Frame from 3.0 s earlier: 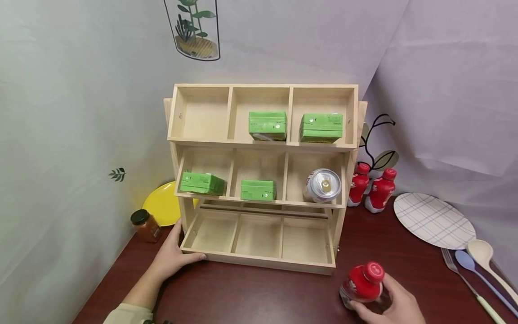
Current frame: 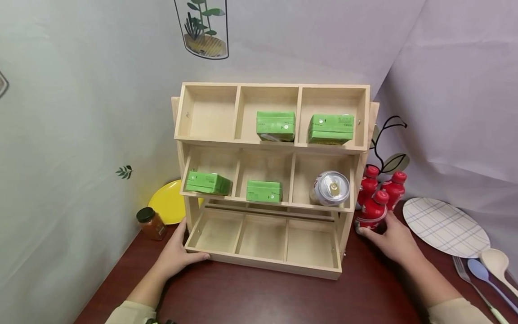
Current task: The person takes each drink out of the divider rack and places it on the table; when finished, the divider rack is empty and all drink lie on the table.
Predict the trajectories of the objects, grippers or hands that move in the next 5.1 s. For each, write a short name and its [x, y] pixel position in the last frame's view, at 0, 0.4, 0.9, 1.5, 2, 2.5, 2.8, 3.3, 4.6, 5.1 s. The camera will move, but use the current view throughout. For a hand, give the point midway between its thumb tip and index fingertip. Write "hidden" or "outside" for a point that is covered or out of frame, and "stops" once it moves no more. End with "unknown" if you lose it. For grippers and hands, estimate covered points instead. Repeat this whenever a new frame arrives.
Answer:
silver drink can: [329, 189] [329, 189] [329, 189] [329, 189] [329, 189] [329, 189] [329, 189] [333, 190] [412, 176] [430, 184]
right hand: [367, 222] [366, 217] [363, 213] [363, 215] [386, 205] [365, 197] [335, 194] [335, 193] [423, 177] [439, 180]

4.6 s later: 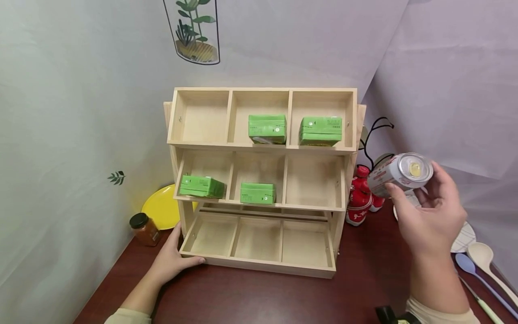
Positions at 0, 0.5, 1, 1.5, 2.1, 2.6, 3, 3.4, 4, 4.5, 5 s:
silver drink can: [400, 175] [417, 181] [396, 201] [387, 208] [384, 211] [384, 212] [388, 220] stops
right hand: [409, 175] [425, 177] [408, 192] [395, 201] [390, 206] [391, 203] [412, 186] [367, 196] [293, 201] [261, 199] [266, 202]

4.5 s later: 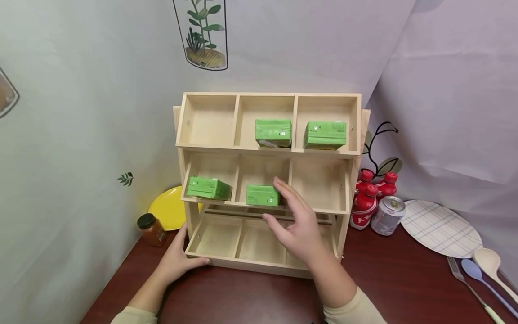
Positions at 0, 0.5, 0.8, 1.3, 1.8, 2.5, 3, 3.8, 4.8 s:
green drink carton: [263, 196] [265, 198] [273, 197] [289, 193] [305, 199] [369, 205] [397, 208] [387, 223] [372, 232]
right hand: [267, 201] [271, 204] [281, 202] [304, 199] [326, 203] [398, 213] [425, 215] [404, 219] [379, 226]

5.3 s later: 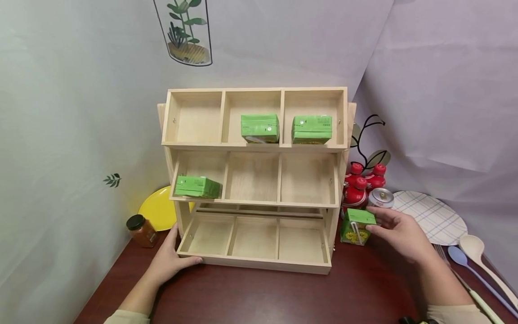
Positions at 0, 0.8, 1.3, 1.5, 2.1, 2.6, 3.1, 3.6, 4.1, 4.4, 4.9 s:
right hand: [367, 219] [365, 219] [373, 209] [380, 206] [374, 212] [340, 214] [314, 209] [287, 206] [260, 206] [241, 206] [215, 202]

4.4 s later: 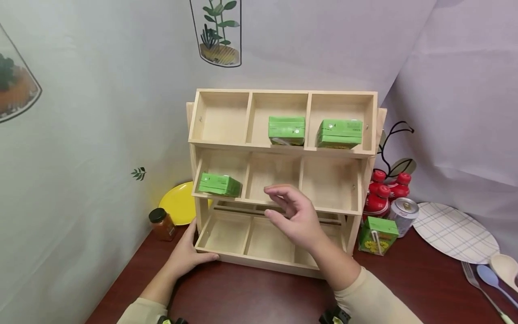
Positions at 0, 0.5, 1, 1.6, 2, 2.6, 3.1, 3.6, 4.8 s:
green drink carton: [220, 185] [220, 185] [220, 185] [219, 186] [221, 186] [228, 188] [236, 193] [251, 197] [306, 214]
right hand: [264, 205] [239, 200] [225, 189] [222, 185] [224, 186] [233, 189] [242, 195] [259, 199] [325, 215]

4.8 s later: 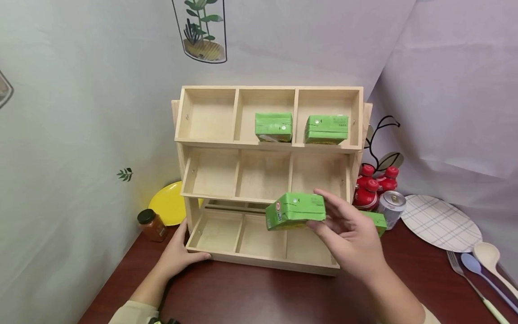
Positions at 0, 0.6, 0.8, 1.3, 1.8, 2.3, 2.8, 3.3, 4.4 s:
green drink carton: [295, 211] [345, 210] [352, 208] [369, 208] [400, 206] [415, 210] [418, 215] [407, 226] [400, 232]
right hand: [312, 212] [367, 211] [375, 207] [393, 207] [427, 206] [440, 208] [440, 214] [423, 222] [416, 228]

